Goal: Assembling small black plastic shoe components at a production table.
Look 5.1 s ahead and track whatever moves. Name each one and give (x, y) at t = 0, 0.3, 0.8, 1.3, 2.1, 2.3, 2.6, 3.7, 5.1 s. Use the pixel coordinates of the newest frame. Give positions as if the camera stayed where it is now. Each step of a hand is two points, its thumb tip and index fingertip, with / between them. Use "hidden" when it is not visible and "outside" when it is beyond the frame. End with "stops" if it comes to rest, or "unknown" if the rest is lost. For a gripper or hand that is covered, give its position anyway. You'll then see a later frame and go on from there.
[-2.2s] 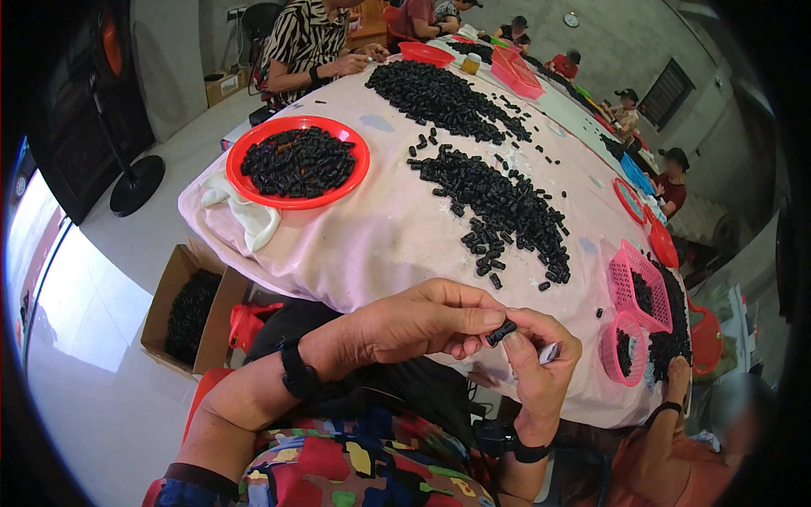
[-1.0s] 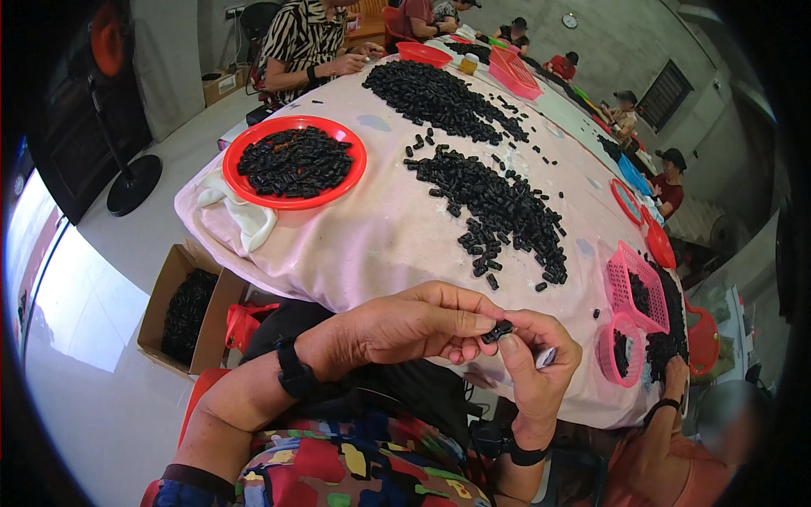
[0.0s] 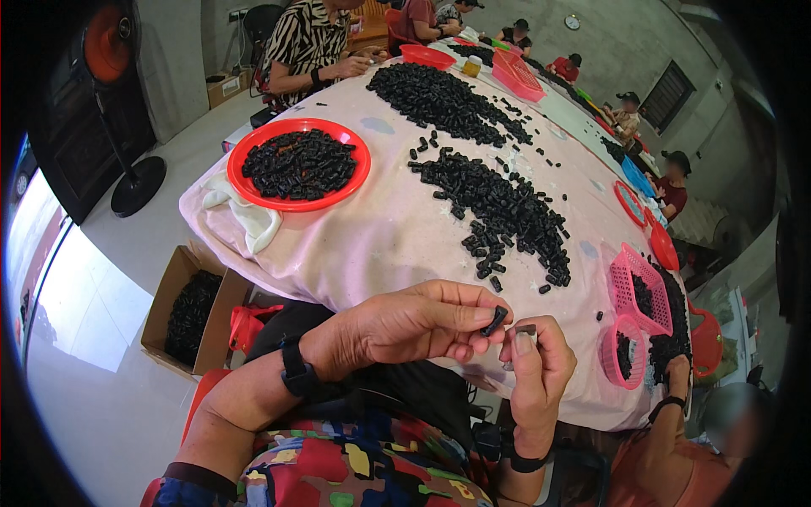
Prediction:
small black plastic component: (495, 321) (498, 327) (499, 331) (500, 332) (500, 328) (499, 325) (499, 330) (496, 329) (516, 318)
small trimming knife with white-wrapped handle: (520, 341) (523, 342) (519, 346) (518, 347) (515, 344) (513, 347) (517, 344) (526, 354) (546, 335)
left hand: (487, 311)/(504, 320) (488, 319)/(508, 320) (487, 324)/(505, 324) (487, 325)/(504, 325) (491, 320)/(502, 324) (491, 318)/(502, 322) (487, 322)/(502, 325) (490, 327)/(498, 322) (501, 339)/(506, 312)
right hand: (517, 338)/(513, 335) (494, 338)/(511, 338) (465, 353)/(513, 347) (465, 352)/(510, 345) (467, 347)/(510, 346) (463, 348)/(508, 349) (465, 350)/(513, 348) (485, 340)/(503, 322) (529, 318)/(517, 324)

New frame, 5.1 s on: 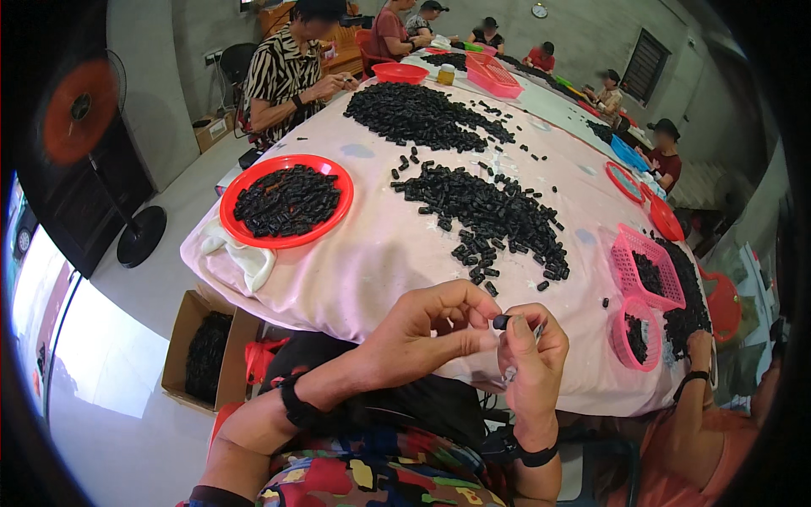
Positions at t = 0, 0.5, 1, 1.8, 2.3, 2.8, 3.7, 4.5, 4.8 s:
small black plastic component: (502, 322) (490, 313) (471, 300) (482, 330) (482, 329) (484, 329) (483, 327) (481, 325) (483, 314)
small trimming knife with white-wrapped handle: (536, 335) (524, 338) (522, 348) (505, 341) (507, 341) (504, 340) (500, 342) (526, 345) (522, 349)
left hand: (488, 344)/(491, 317) (480, 324)/(491, 310) (465, 298)/(485, 302) (475, 325)/(494, 322) (475, 325)/(496, 320) (476, 326)/(496, 320) (478, 325)/(497, 318) (473, 315)/(482, 315) (468, 309)/(486, 307)
right hand: (515, 320)/(505, 327) (498, 323)/(488, 328) (484, 331)/(496, 329) (454, 351)/(499, 337) (454, 348)/(504, 338) (455, 348)/(501, 339) (452, 346)/(498, 338) (493, 326)/(494, 311) (487, 329)/(495, 319)

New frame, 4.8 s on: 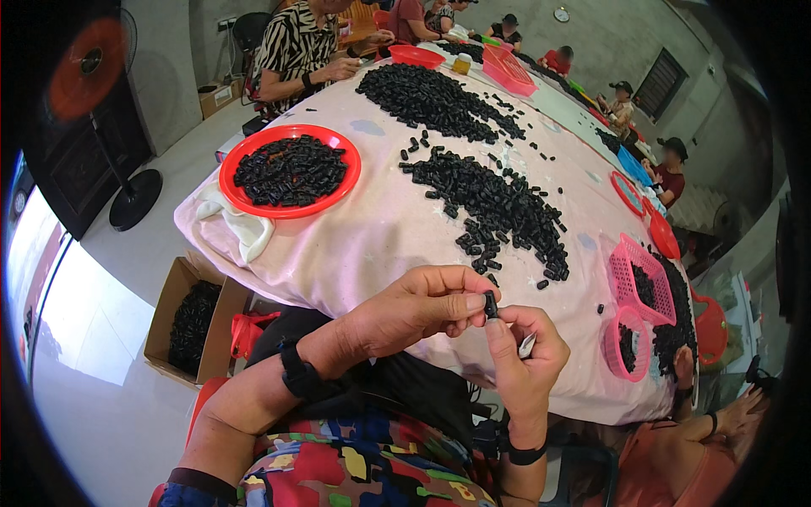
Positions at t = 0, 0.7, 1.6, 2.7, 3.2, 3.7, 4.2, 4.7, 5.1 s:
small black plastic component: (490, 305) (486, 305) (486, 313) (483, 313) (484, 321) stops
small trimming knife with white-wrapped handle: (526, 346) (505, 363) (527, 357) (519, 342) (506, 335) (505, 335) (504, 334) (503, 333) (527, 344)
left hand: (478, 299)/(495, 299) (479, 297)/(496, 299) (479, 301)/(496, 307) (479, 305)/(495, 311) (478, 311)/(493, 316) stops
right hand: (493, 322)/(501, 312) (483, 326)/(499, 307) (491, 328)/(508, 309) (482, 326)/(503, 317) (454, 339)/(497, 326) (451, 338)/(498, 331) (455, 333)/(497, 329) (456, 333)/(496, 330) (497, 322)/(507, 307)

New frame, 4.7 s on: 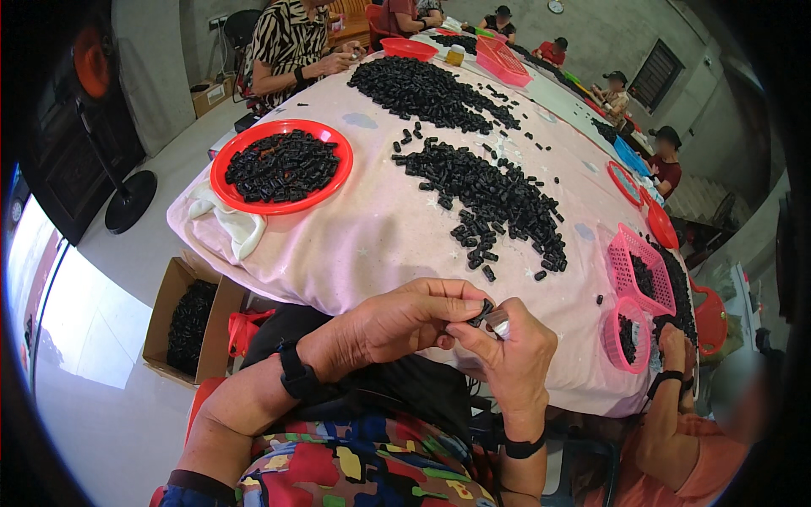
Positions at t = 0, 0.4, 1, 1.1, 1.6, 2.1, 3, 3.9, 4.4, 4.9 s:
small trimming knife with white-wrapped handle: (501, 327) (525, 338) (519, 341) (521, 341) (521, 342) (520, 338) (533, 336) (531, 339) stops
left hand: (478, 302)/(489, 310) (474, 300)/(488, 310) (483, 313)/(483, 332) (483, 310)/(484, 331) (482, 313)/(480, 337) (473, 305)/(479, 322) (482, 311)/(494, 307) (482, 307)/(484, 317) (485, 298)/(488, 327) (485, 305)/(488, 330)
right hand: (452, 327)/(493, 324) (493, 316)/(504, 301) (484, 326)/(491, 310) (485, 327)/(492, 310) (483, 327)/(490, 312) (486, 321)/(490, 304) (497, 319)/(503, 297) (496, 324)/(501, 303) stops

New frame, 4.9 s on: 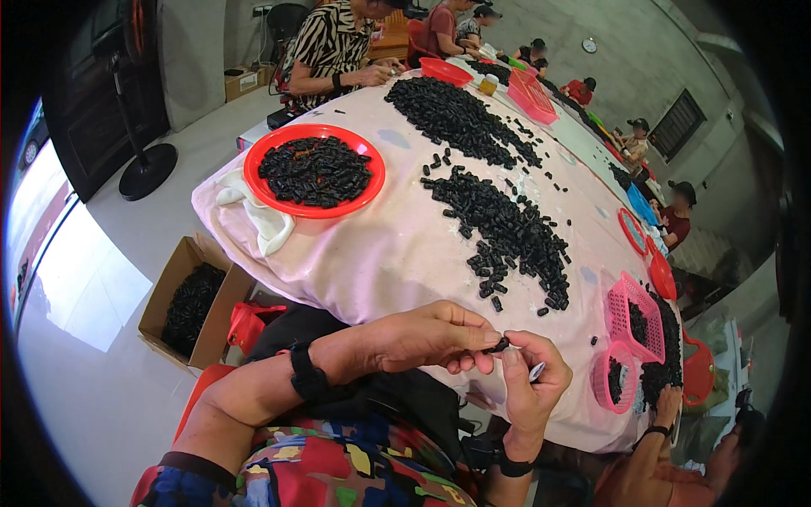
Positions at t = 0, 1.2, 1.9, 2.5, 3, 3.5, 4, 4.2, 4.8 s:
small trimming knife with white-wrapped handle: (536, 371) (533, 370) (533, 373) (537, 373) (527, 369) (518, 363) (516, 362) (515, 361) (510, 359)
left hand: (496, 333)/(495, 355) (483, 345)/(498, 348) (494, 345)/(497, 349) stops
right hand: (508, 351)/(511, 335) (506, 352)/(503, 335) (504, 358)/(507, 331) (510, 351)/(506, 335) (492, 360)/(510, 357) (470, 366)/(511, 359) (466, 364)/(513, 361) stops

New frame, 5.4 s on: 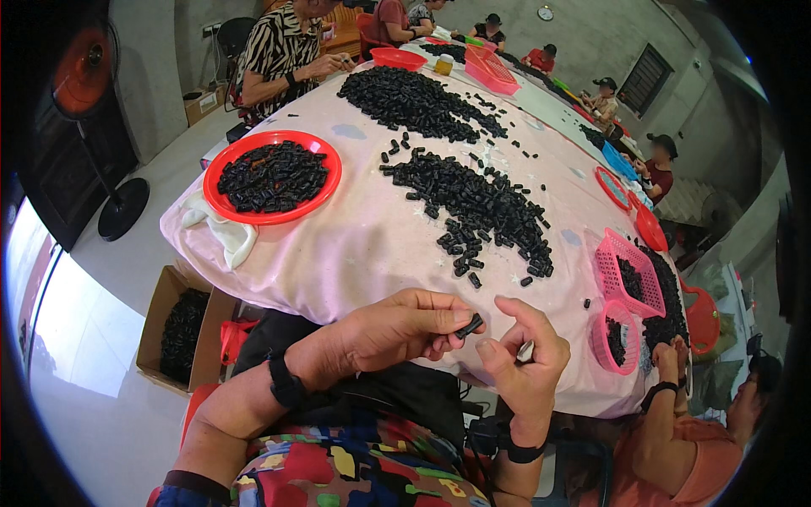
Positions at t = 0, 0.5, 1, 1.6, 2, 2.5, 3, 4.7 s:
small black plastic component: (469, 326) (485, 311) (476, 313) (471, 310) (471, 316) (473, 326) hidden (466, 311)
small trimming knife with white-wrapped handle: (523, 351) (525, 346) (509, 355) (493, 373) (501, 344) (498, 338) (496, 337) (500, 347)
right hand: (473, 346)/(497, 329) (488, 324)/(498, 315) (474, 329)/(488, 305) (461, 335)/(479, 330) (450, 346)/(490, 331) (444, 346)/(490, 330) (443, 345)/(488, 335) (467, 328)/(478, 316)

